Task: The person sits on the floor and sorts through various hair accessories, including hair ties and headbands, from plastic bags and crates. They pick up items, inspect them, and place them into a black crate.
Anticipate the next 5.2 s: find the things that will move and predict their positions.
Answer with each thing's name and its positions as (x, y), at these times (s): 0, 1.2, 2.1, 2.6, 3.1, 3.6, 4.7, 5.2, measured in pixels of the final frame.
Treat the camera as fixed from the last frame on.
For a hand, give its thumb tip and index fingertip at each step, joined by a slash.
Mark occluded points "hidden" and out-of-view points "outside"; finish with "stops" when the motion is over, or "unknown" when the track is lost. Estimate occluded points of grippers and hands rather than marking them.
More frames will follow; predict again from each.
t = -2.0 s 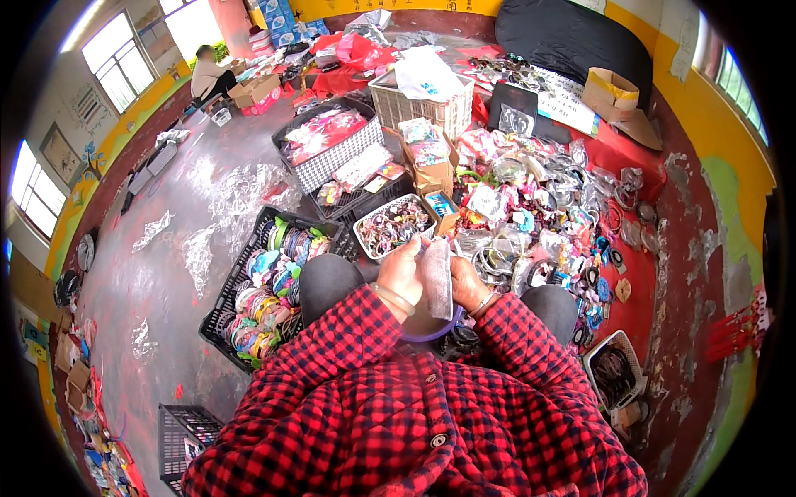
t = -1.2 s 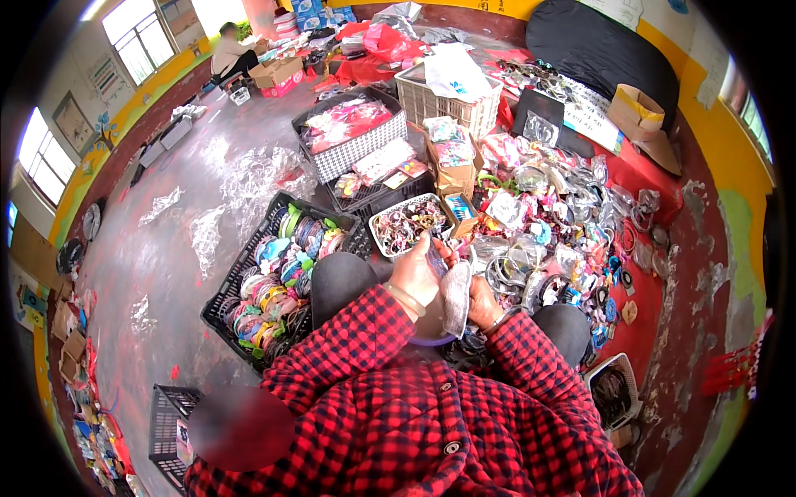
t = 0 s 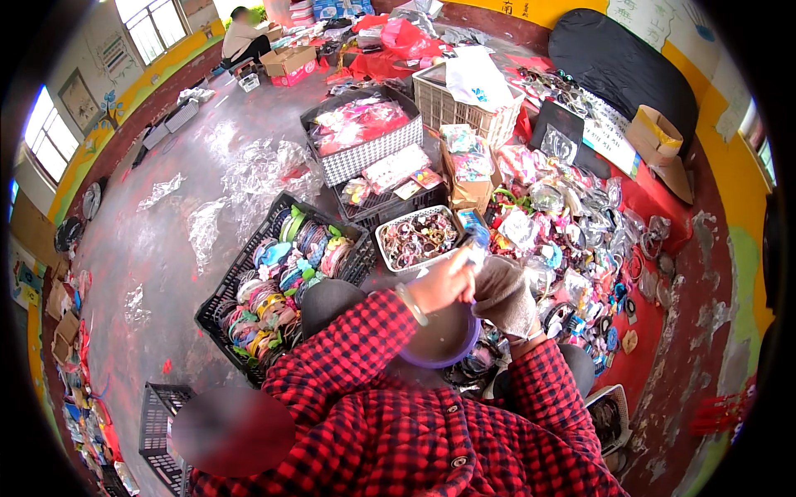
grey wiping cloth: (504, 294) (501, 275) (511, 278) (511, 275) (512, 278) (528, 270) (476, 290) (466, 296)
bunch of blue headbands: (474, 242) (492, 304) (495, 302) (495, 295) (495, 309) (458, 231) (465, 262) (449, 260)
left hand: (474, 268)/(476, 274) (484, 315)/(477, 309) (473, 315)/(471, 309) (477, 311)/(472, 306) (474, 320)/(471, 314) (461, 252)/(467, 261) (462, 258)/(472, 260) (441, 241)/(449, 244)
right hand: (481, 284)/(472, 282) (508, 259)/(496, 255) (511, 258)/(507, 260) (519, 248)/(506, 255) (524, 255)/(511, 254) (525, 253)/(525, 248) (468, 278)/(459, 281) (459, 290)/(452, 295)

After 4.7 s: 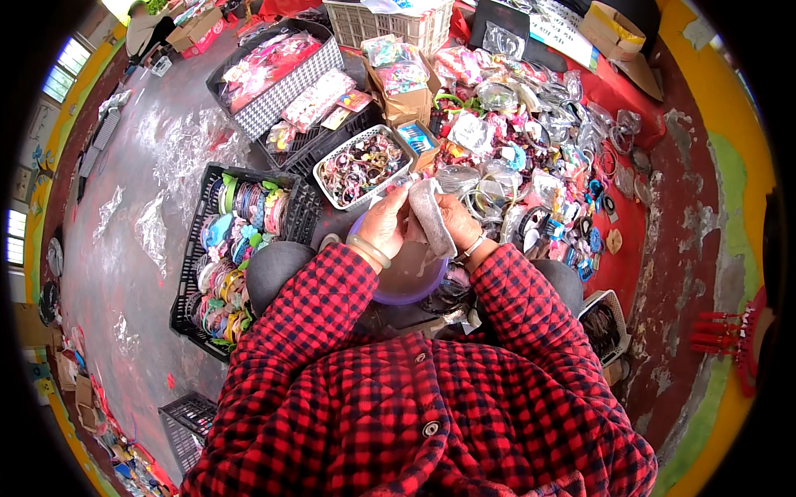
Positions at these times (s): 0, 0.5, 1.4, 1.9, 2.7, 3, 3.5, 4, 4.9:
grey wiping cloth: (429, 219) (418, 230) (414, 231) (414, 221) (496, 213) (480, 199) (465, 247) stops
bunch of blue headbands: (408, 189) (389, 191) (375, 191) (378, 191) (323, 183) (320, 181) (401, 165) (428, 157) (435, 198)
large black crate of headbands: (243, 255) (243, 255) (243, 255) (243, 255) (243, 255) (243, 255) (243, 255) (243, 255) (246, 272)
left hand: (403, 185)/(417, 185) (374, 171)/(385, 171) (355, 162)/(375, 165) (361, 165)/(377, 171) (285, 149)/(297, 156) (298, 157)/(314, 160) (400, 204)/(398, 198) (366, 233)/(362, 226) (291, 307)/(288, 304)
right hand: (416, 206)/(407, 210) (406, 225)/(400, 231) (406, 225)/(399, 229) (411, 226)/(403, 220) (496, 196)/(486, 192) (494, 194)/(495, 187) (422, 194)/(425, 176) (456, 180)/(453, 178) (454, 183)/(452, 185)

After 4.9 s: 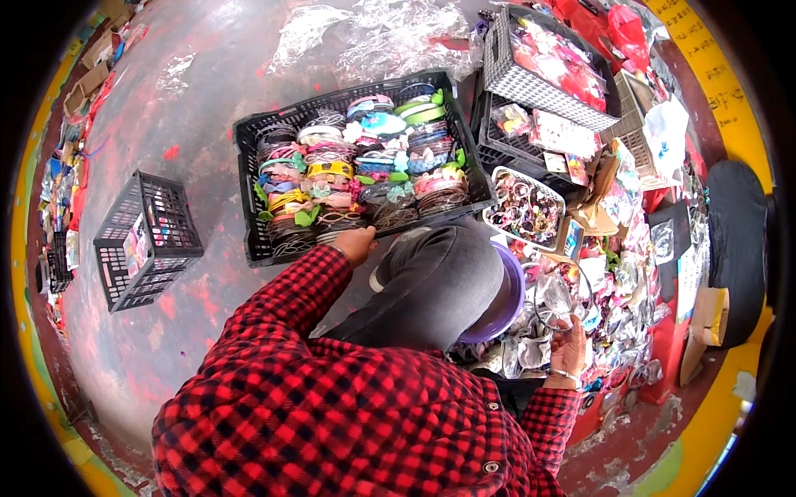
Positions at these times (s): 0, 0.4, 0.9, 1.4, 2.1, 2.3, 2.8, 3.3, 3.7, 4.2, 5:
bunch of blue headbands: (557, 311) (547, 306) (529, 301) (517, 294) (512, 296) (542, 264) (435, 78) (404, 101) (402, 98) (411, 92) (411, 92)
left hand: (367, 242)/(367, 236) (395, 183)/(395, 181) (419, 106)/(407, 101) (420, 113)/(417, 104) (401, 111)/(405, 103) (419, 115)/(409, 101) (428, 137)/(420, 106) (427, 137)/(420, 111) (426, 137)/(421, 111) (426, 135)/(418, 103) (422, 121)/(406, 99)
right hand: (580, 321)/(574, 316) (569, 318)/(562, 313) (554, 308)/(547, 307) (546, 296)/(539, 298) (542, 294)/(534, 295) (559, 271)/(553, 269) (466, 91)/(459, 72) (432, 105)/(415, 83) (430, 111)/(414, 92) (433, 120)/(425, 95) (561, 334)/(561, 319)

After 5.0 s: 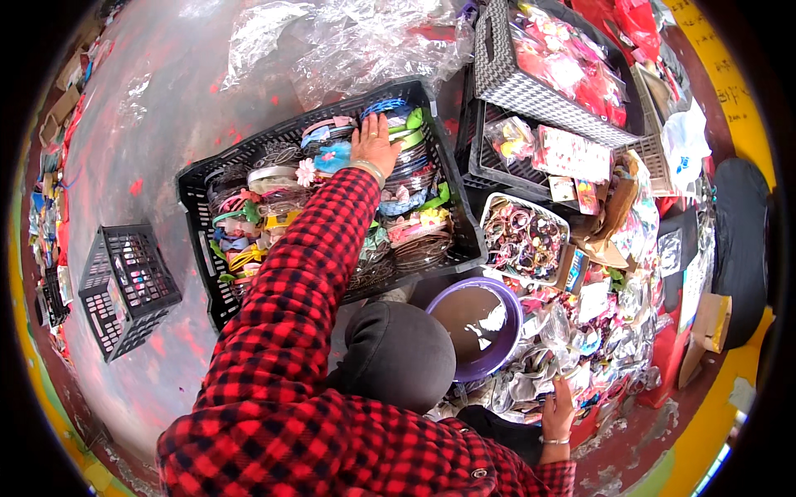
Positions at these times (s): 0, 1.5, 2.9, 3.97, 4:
pale pink flower headband: (306, 173) (306, 173) (323, 178) hidden hidden
left hand: (401, 143)/(381, 114) (351, 190)/(351, 169) (314, 175)/(309, 165) (366, 175)/(363, 152) (364, 175)/(361, 152)
right hand: (551, 396)/(554, 379) (541, 410)/(543, 399) stops

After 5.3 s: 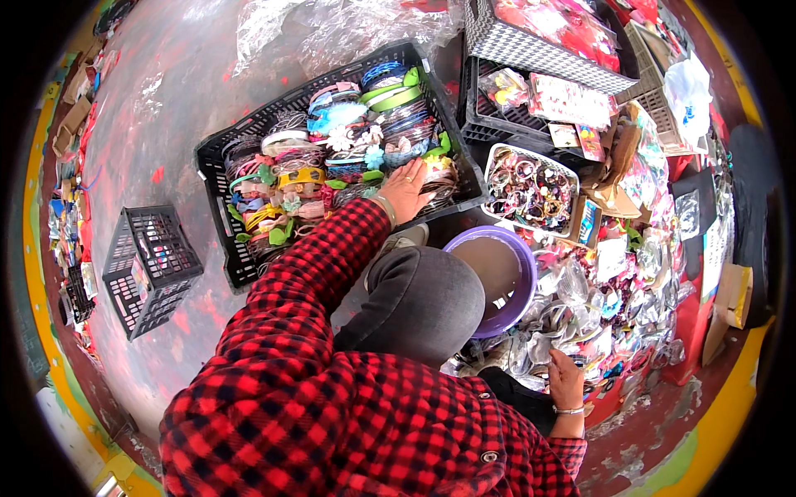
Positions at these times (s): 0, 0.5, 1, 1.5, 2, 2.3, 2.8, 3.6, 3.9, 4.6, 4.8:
left hand: (429, 192)/(424, 163) (397, 165)/(391, 147) (403, 158)/(402, 150) (407, 161)/(405, 153) (399, 153)/(401, 150) (402, 150)/(406, 149) (410, 126)/(411, 128) (409, 156)/(403, 151) (402, 156)/(395, 153) (436, 191)/(444, 169) (431, 208)/(448, 186)

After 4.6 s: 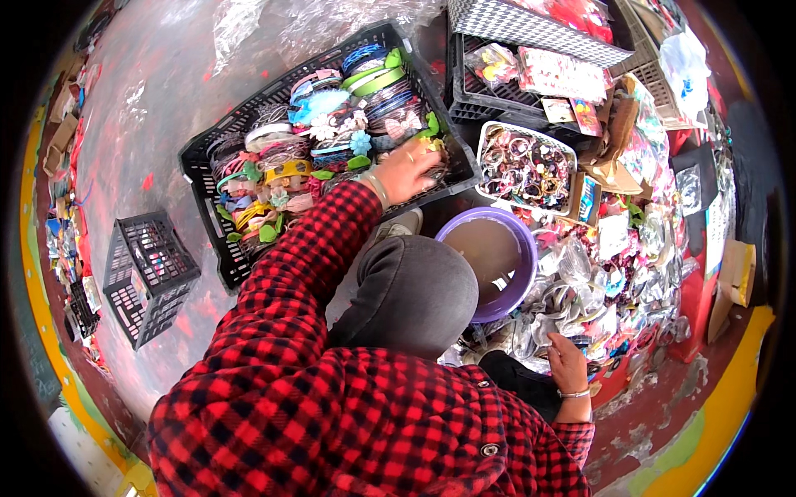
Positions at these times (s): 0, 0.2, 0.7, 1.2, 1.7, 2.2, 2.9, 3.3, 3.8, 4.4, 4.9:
left hand: (427, 175)/(433, 152) (423, 192)/(439, 169) (415, 183)/(423, 154) (340, 164)/(331, 147) (357, 140)/(356, 132) (351, 145)/(344, 140) (325, 148)/(319, 143) (338, 151)/(331, 136) (355, 159)/(364, 155) (345, 153)/(359, 152) (326, 162)/(350, 152)

